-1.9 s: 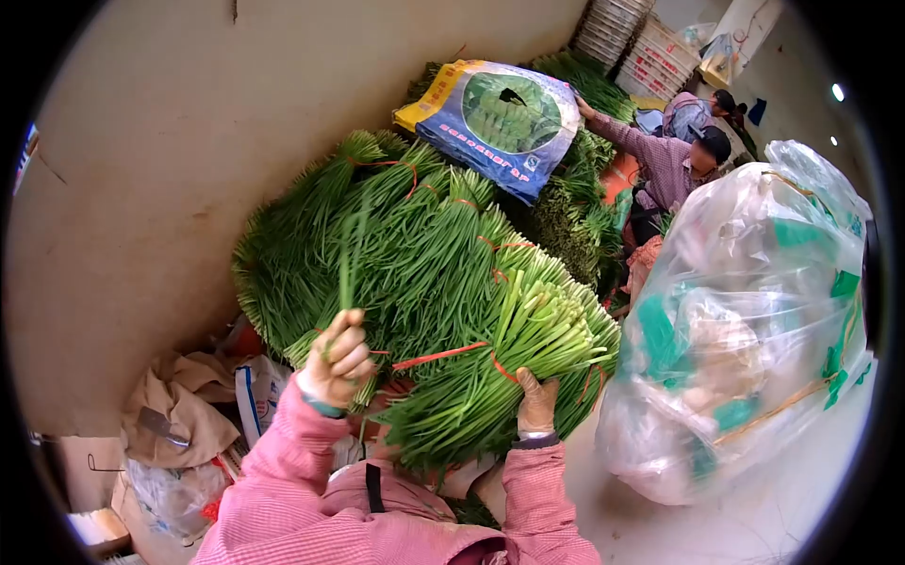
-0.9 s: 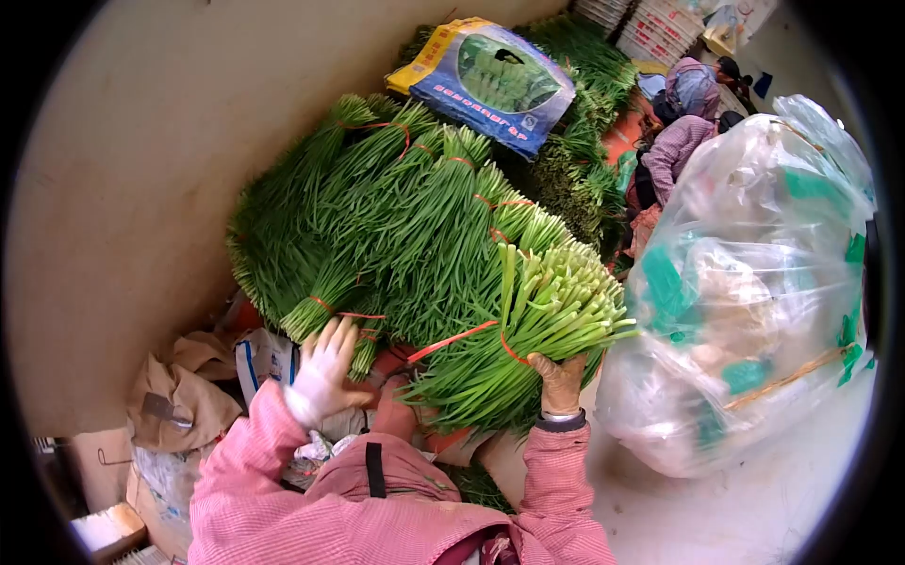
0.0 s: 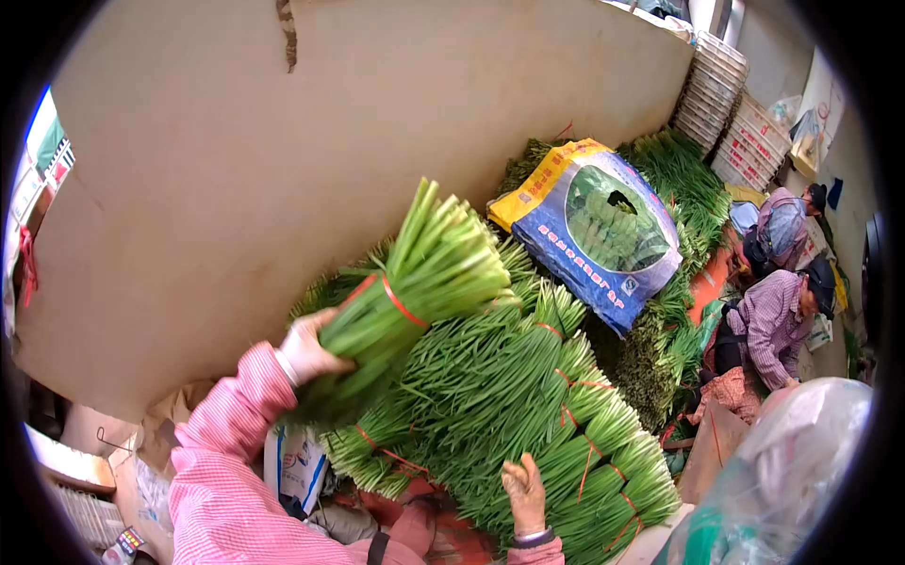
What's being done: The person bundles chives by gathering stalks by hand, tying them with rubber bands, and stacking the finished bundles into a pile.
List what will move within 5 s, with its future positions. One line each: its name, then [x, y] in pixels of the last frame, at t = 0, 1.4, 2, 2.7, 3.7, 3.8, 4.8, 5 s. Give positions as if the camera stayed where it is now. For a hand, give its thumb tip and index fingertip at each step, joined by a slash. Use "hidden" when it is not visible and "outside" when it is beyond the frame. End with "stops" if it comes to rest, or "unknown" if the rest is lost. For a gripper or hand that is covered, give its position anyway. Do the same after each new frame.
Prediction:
red tying string: hidden hidden hidden hidden [250, 547] [258, 541] outside outside
left hand: [355, 368]/[358, 324] outside unknown
right hand: [505, 478]/[527, 456] outside outside outside [247, 551]/[231, 556] [247, 548]/[240, 549] outside outside

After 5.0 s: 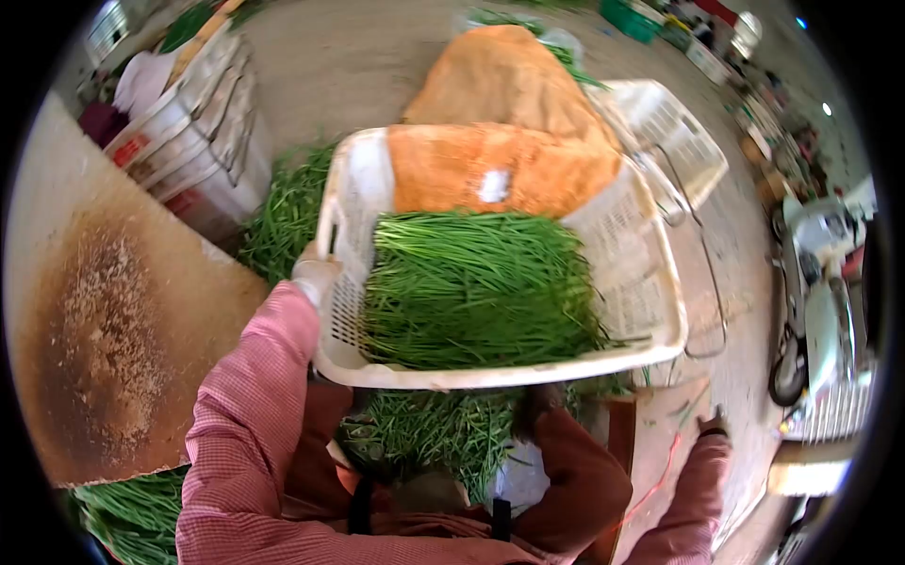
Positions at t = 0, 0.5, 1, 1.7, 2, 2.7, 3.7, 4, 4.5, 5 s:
white plastic crate of chives: [495, 264] [471, 260] [464, 262] [485, 259] [504, 271] stops
red tying string: [658, 480] hidden hidden hidden hidden [655, 503] stops
loose bunch of chives: hidden [423, 224] [441, 230] [542, 176] [366, 330] [362, 527] outside outside [332, 557] outside
left hand: [331, 263]/[325, 246] [336, 264]/[326, 241] [339, 272]/[327, 240] [363, 269]/[313, 207] [478, 381]/[455, 244] outside/[409, 508] outside outside outside/[301, 542] outside/[335, 520]
right hand: [698, 424]/[716, 409] [394, 253]/[396, 208] [396, 244]/[395, 227] [527, 119]/[542, 93] [271, 306]/[276, 220] outside/[392, 539] outside/[378, 539] [466, 499]/[458, 478] [466, 463]/[484, 436] [422, 486]/[367, 497]

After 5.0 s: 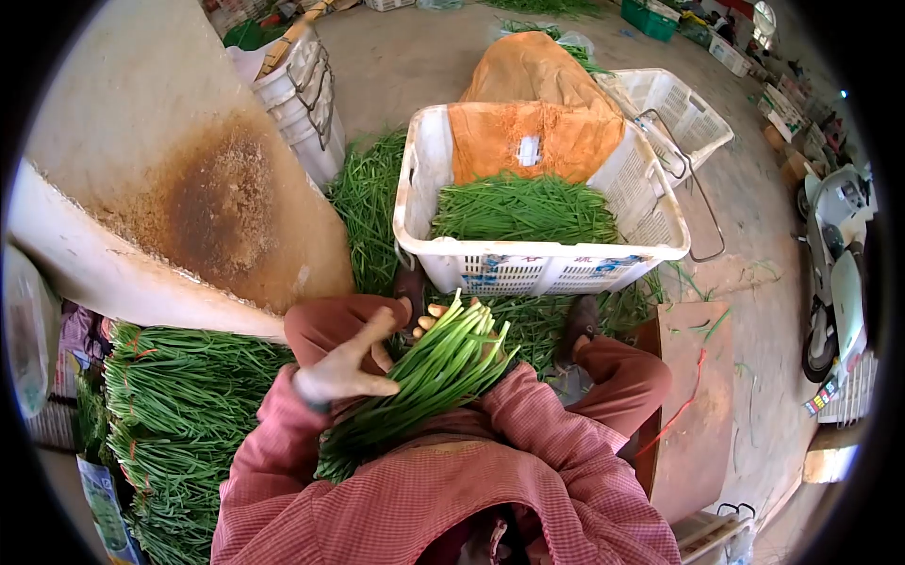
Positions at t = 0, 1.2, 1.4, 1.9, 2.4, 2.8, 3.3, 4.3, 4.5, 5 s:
loose bunch of chives: [421, 381] [426, 378] [427, 381] [436, 380] [438, 378] [422, 375] [432, 380] [424, 362] [427, 361] [448, 359]
left hand: [402, 399]/[401, 329] [414, 397]/[438, 382] [413, 397]/[435, 381] [432, 407]/[436, 377] [425, 404]/[433, 382] [406, 394]/[437, 377] [431, 410]/[453, 394] [444, 370]/[454, 352] [449, 366]/[461, 349] [462, 377]/[483, 358]
right hand: [476, 302]/[432, 307] [482, 337]/[486, 331] [682, 260]/[670, 247] [570, 308]/[559, 303] [484, 276]/[472, 278] [517, 366]/[494, 344] [455, 340]/[429, 307] [465, 368]/[458, 356] [464, 328]/[458, 327] [551, 270]/[532, 247]

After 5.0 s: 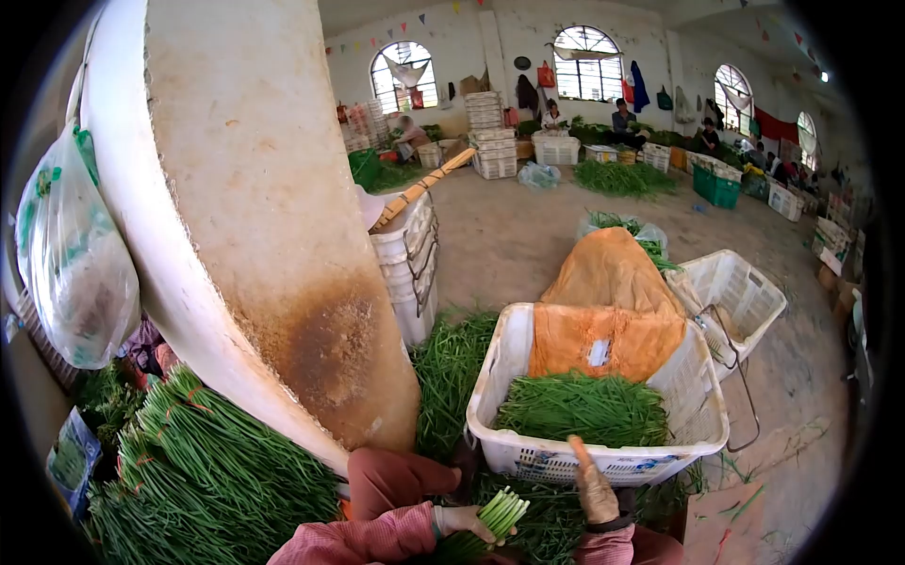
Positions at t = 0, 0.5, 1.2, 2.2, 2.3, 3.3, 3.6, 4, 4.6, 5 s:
loose bunch of chives: [484, 525] [415, 465] [417, 441] [416, 443] [414, 456] [438, 482] [458, 480] [423, 430] [469, 474] [458, 450]
left hand: [492, 541]/[514, 530] [415, 425]/[420, 410] [348, 384]/[342, 375] [352, 392]/[341, 381] [359, 400]/[348, 388] [396, 430]/[389, 415] [421, 425]/[418, 407] [350, 387]/[341, 380] [428, 411]/[429, 400] [443, 413]/[446, 403]
right hand: [588, 470]/[578, 449] [555, 473]/[551, 454] [595, 482]/[588, 475] [615, 481]/[596, 472] [654, 472]/[606, 444] [594, 417]/[566, 399] [570, 417]/[565, 381] [448, 477]/[485, 408] [470, 429]/[511, 360] [451, 495]/[494, 440]

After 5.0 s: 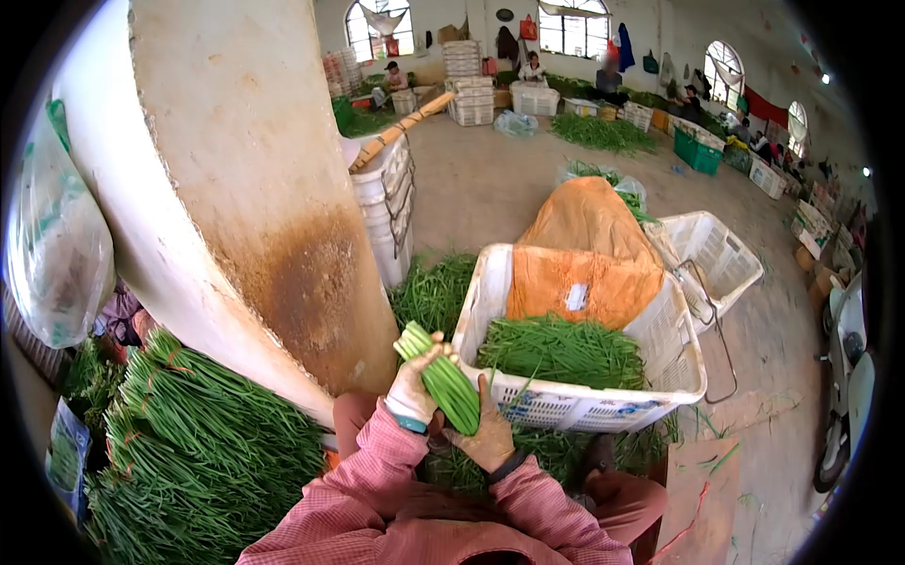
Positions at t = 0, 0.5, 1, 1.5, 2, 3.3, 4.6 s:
white plastic crate of chives: [573, 342] [573, 342] [573, 342] [573, 342] [573, 342] [567, 340] [559, 354]
loose bunch of chives: [448, 388] [498, 412] outside outside [667, 547] [684, 550] [684, 550]
left hand: [433, 349]/[435, 339] [441, 316]/[460, 309] [451, 339]/[465, 329] [452, 350]/[456, 341] [447, 358]/[449, 351] [473, 327]/[465, 318] [469, 326]/[470, 308]
right hand: [443, 437]/[484, 378] [494, 449]/[497, 428] [676, 559]/[674, 557] [652, 556]/outside [677, 535]/[685, 543] [698, 370]/[703, 355] [605, 256]/[604, 241]

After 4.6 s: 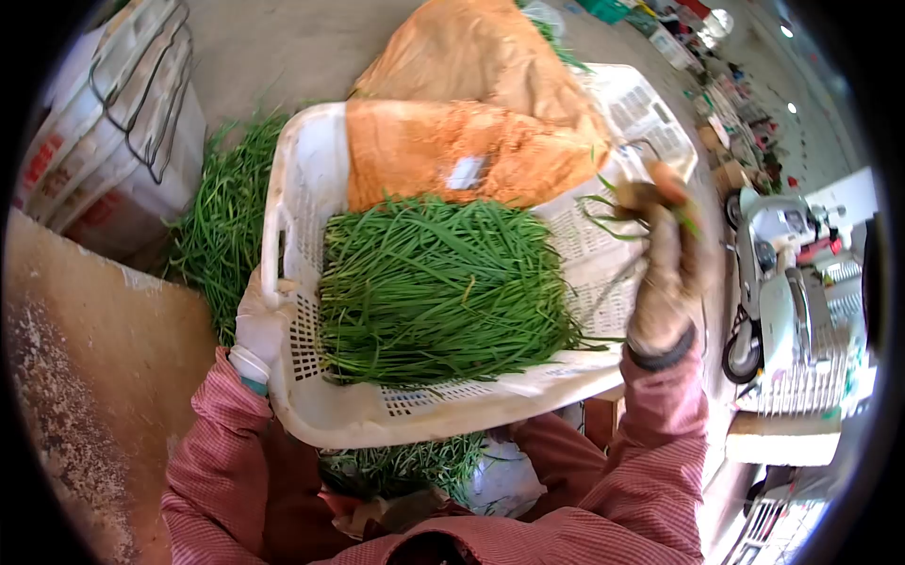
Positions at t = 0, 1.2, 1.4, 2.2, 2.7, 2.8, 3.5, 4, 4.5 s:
loose bunch of chives: hidden [540, 299] [530, 293] [488, 280] [491, 274] [485, 281] [602, 265] hidden outside
left hand: [290, 307]/[282, 266] [537, 311]/[530, 289] [539, 302]/[520, 267] [492, 292]/[483, 256] [488, 285]/[470, 254] [486, 284]/[466, 255] [440, 254]/[429, 213] outside/[768, 492] unknown
right hand: [663, 224]/[669, 182] [630, 441]/[619, 424] [641, 427]/[636, 405] [533, 248]/[529, 261] [537, 234]/[515, 233] [531, 241]/[509, 228] [656, 240]/[668, 216] unknown

